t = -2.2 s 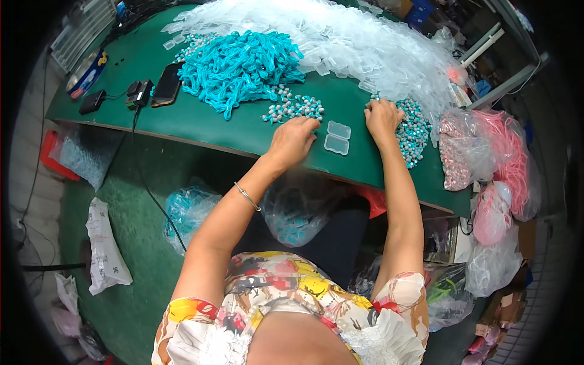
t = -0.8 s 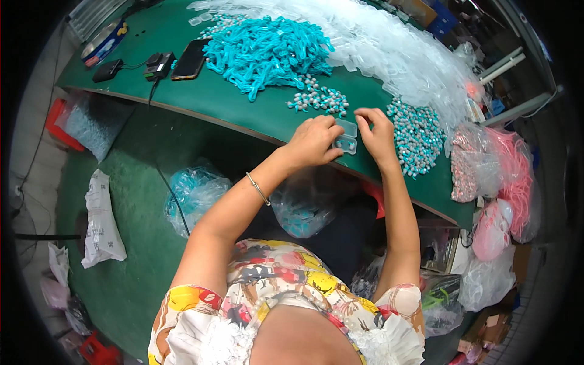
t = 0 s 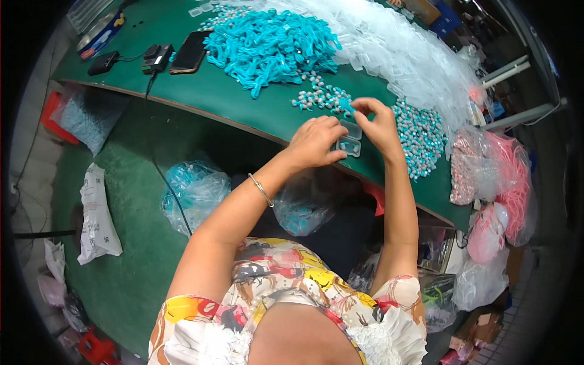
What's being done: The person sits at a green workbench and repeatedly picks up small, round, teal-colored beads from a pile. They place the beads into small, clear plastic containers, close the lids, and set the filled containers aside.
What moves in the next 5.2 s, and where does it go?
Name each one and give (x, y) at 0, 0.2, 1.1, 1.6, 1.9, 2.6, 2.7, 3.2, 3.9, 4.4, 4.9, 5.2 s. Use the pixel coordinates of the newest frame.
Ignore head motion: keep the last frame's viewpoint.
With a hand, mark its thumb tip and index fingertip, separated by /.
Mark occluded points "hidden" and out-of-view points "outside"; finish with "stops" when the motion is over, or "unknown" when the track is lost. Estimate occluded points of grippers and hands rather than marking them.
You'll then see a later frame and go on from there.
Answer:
small clear plastic container: (349, 140) (348, 139) (350, 141) (352, 142) (352, 144) (345, 143) (345, 144) (344, 144) (343, 162) hidden hidden hidden
small clear plastic container: hidden hidden hidden hidden hidden hidden hidden hidden (361, 71) (357, 134) stops
coiled teal cord: (346, 105) (352, 139) (350, 144) (350, 144) (350, 146) (344, 143) (344, 144) (343, 151) (343, 163) hidden hidden hidden
left hand: (343, 155)/(343, 135) (342, 154)/(343, 132) (343, 153)/(348, 125) (341, 152)/(351, 124) (342, 153)/(351, 128) (341, 146)/(340, 136) (340, 146)/(338, 136) (341, 143)/(339, 137) (340, 166)/(342, 155) (316, 205)/(317, 198) (330, 108)/(331, 104) (335, 121)/(334, 120)
right hand: (356, 113)/(354, 104) (362, 143)/(360, 136) (360, 136)/(364, 128) (364, 154)/(363, 143) (363, 157)/(362, 145) (349, 148)/(353, 139) (347, 149)/(351, 141) (346, 149)/(349, 147) (363, 84)/(366, 78) (354, 149)/(355, 145) (383, 135)/(383, 129) (392, 116)/(395, 112)

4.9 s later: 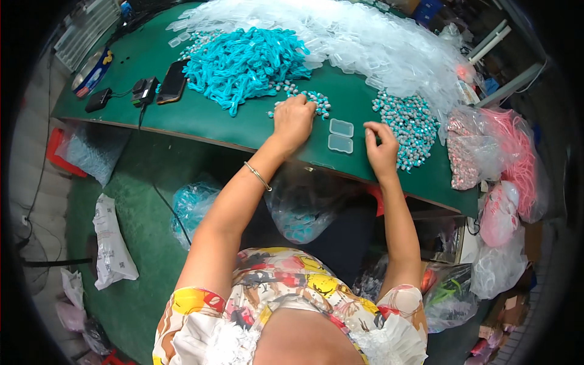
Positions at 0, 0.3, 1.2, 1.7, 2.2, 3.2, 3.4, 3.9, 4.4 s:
small clear plastic container: (341, 136) (341, 136) (340, 134) (333, 138) (332, 146) (332, 142) (333, 141) (335, 147) (333, 149)
left hand: (312, 113)/(311, 109) (317, 125)/(317, 125) (333, 133)/(334, 127) (328, 144)/(324, 140) (328, 160)/(325, 142) (329, 159)/(328, 129) (329, 159)/(328, 133) (331, 156)/(330, 134) (328, 149)/(321, 147)
right hand: (368, 131)/(367, 125) (378, 111)/(380, 106) (350, 146)/(348, 142) (341, 150)/(337, 147) (291, 100)/(291, 92) (342, 148)/(342, 143) (344, 147)/(342, 140) (342, 150)/(343, 137) (334, 156)/(331, 146)

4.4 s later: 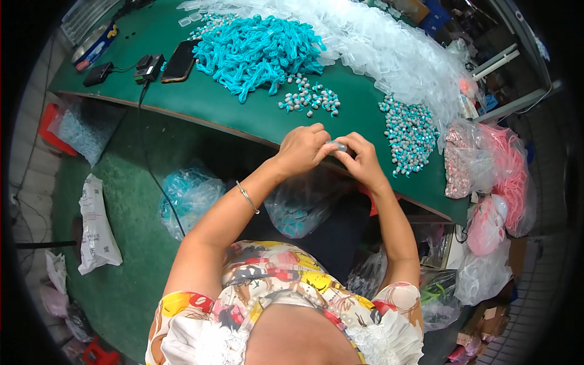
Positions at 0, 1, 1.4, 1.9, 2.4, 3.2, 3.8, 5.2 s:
left hand: (333, 146)/(326, 144) (333, 153)/(337, 145) (333, 154)/(337, 145) (337, 153)/(341, 144) (335, 147)/(338, 140) (281, 109)/(280, 105) (250, 72)/(233, 57) (271, 79)/(258, 64)
right hand: (337, 153)/(336, 143) (411, 75)/(429, 70) (385, 78)/(387, 59) (364, 49)/(369, 34) (360, 60)/(362, 50) (366, 156)/(370, 146) (376, 146)/(376, 134) (391, 140)/(393, 130)

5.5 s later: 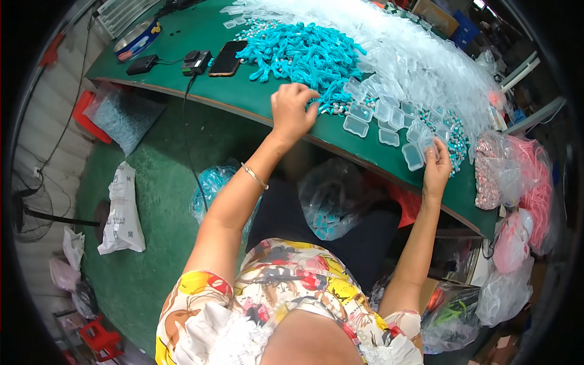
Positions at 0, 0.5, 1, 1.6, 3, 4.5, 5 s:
small clear plastic container: (417, 151) (400, 160) (400, 159) (400, 159) (394, 155) stops
left hand: (315, 104)/(316, 97) (341, 111)/(341, 111) (328, 120)/(328, 117) (365, 150)/(368, 144) (385, 168)/(386, 156) (385, 168)/(387, 148) (384, 167)/(387, 147)
right hand: (429, 147)/(432, 136) (407, 151)/(409, 144) (417, 150)/(418, 144) (426, 165)/(429, 161) (399, 161)/(400, 157) (407, 160)/(408, 156) (403, 158)/(402, 155)

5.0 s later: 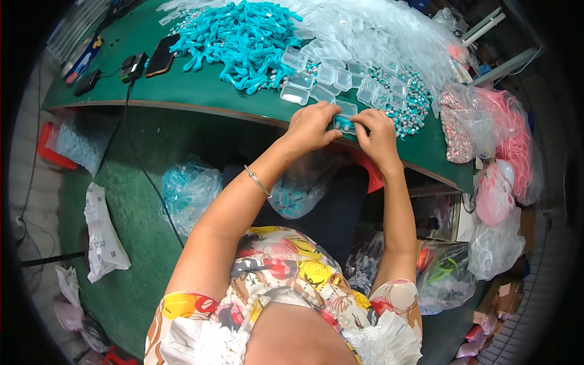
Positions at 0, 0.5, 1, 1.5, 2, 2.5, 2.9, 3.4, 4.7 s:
small clear plastic container: (345, 118) (347, 121) (337, 129) (321, 149) (325, 152) hidden hidden hidden hidden
small clear plastic container: (324, 91) (324, 91) (324, 91) (324, 91) (324, 91) (332, 107) stops
coiled teal cord: (344, 123) (344, 127) (337, 130) (321, 149) (326, 152) hidden hidden hidden hidden
left hand: (338, 134)/(338, 112) (339, 132)/(341, 105) (331, 129)/(326, 123) (321, 159)/(315, 143) (322, 155)/(317, 146) (266, 98)/(267, 93) (264, 83)/(266, 81) (272, 86)/(273, 81) (332, 119)/(328, 110)
right hand: (357, 121)/(355, 118) (355, 118)/(360, 106) (337, 134)/(337, 124) (326, 155)/(325, 141) (337, 120)/(337, 109) (340, 124)/(342, 120) (344, 125)/(346, 119) (384, 125)/(387, 121) (342, 101)/(336, 94)

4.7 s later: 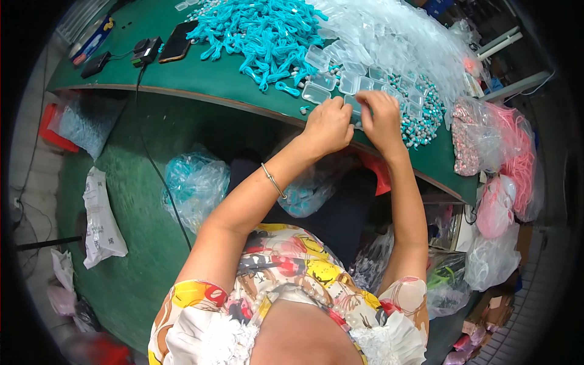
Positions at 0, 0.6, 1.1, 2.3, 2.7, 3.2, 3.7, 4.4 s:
small clear plastic container: (354, 111) (357, 116) (356, 119) (359, 120) (358, 126) (356, 127) (354, 128) (332, 152)
coiled teal cord: hidden (330, 70) (356, 121) (358, 123) (358, 124) (355, 126) (352, 127) (332, 152)
left hand: (350, 122)/(347, 113) (350, 131)/(350, 113) (348, 135)/(346, 115) (349, 135)/(350, 115) (349, 134)/(346, 112) (346, 137)/(348, 122) (335, 150)/(343, 130) (326, 158)/(323, 148)
right hand: (362, 105)/(357, 98) (340, 75)/(340, 69) (369, 125)/(368, 119) (363, 115)/(364, 103) (370, 124)/(368, 113) (365, 129)/(364, 117) (356, 141)/(361, 123) (336, 133)/(334, 127)

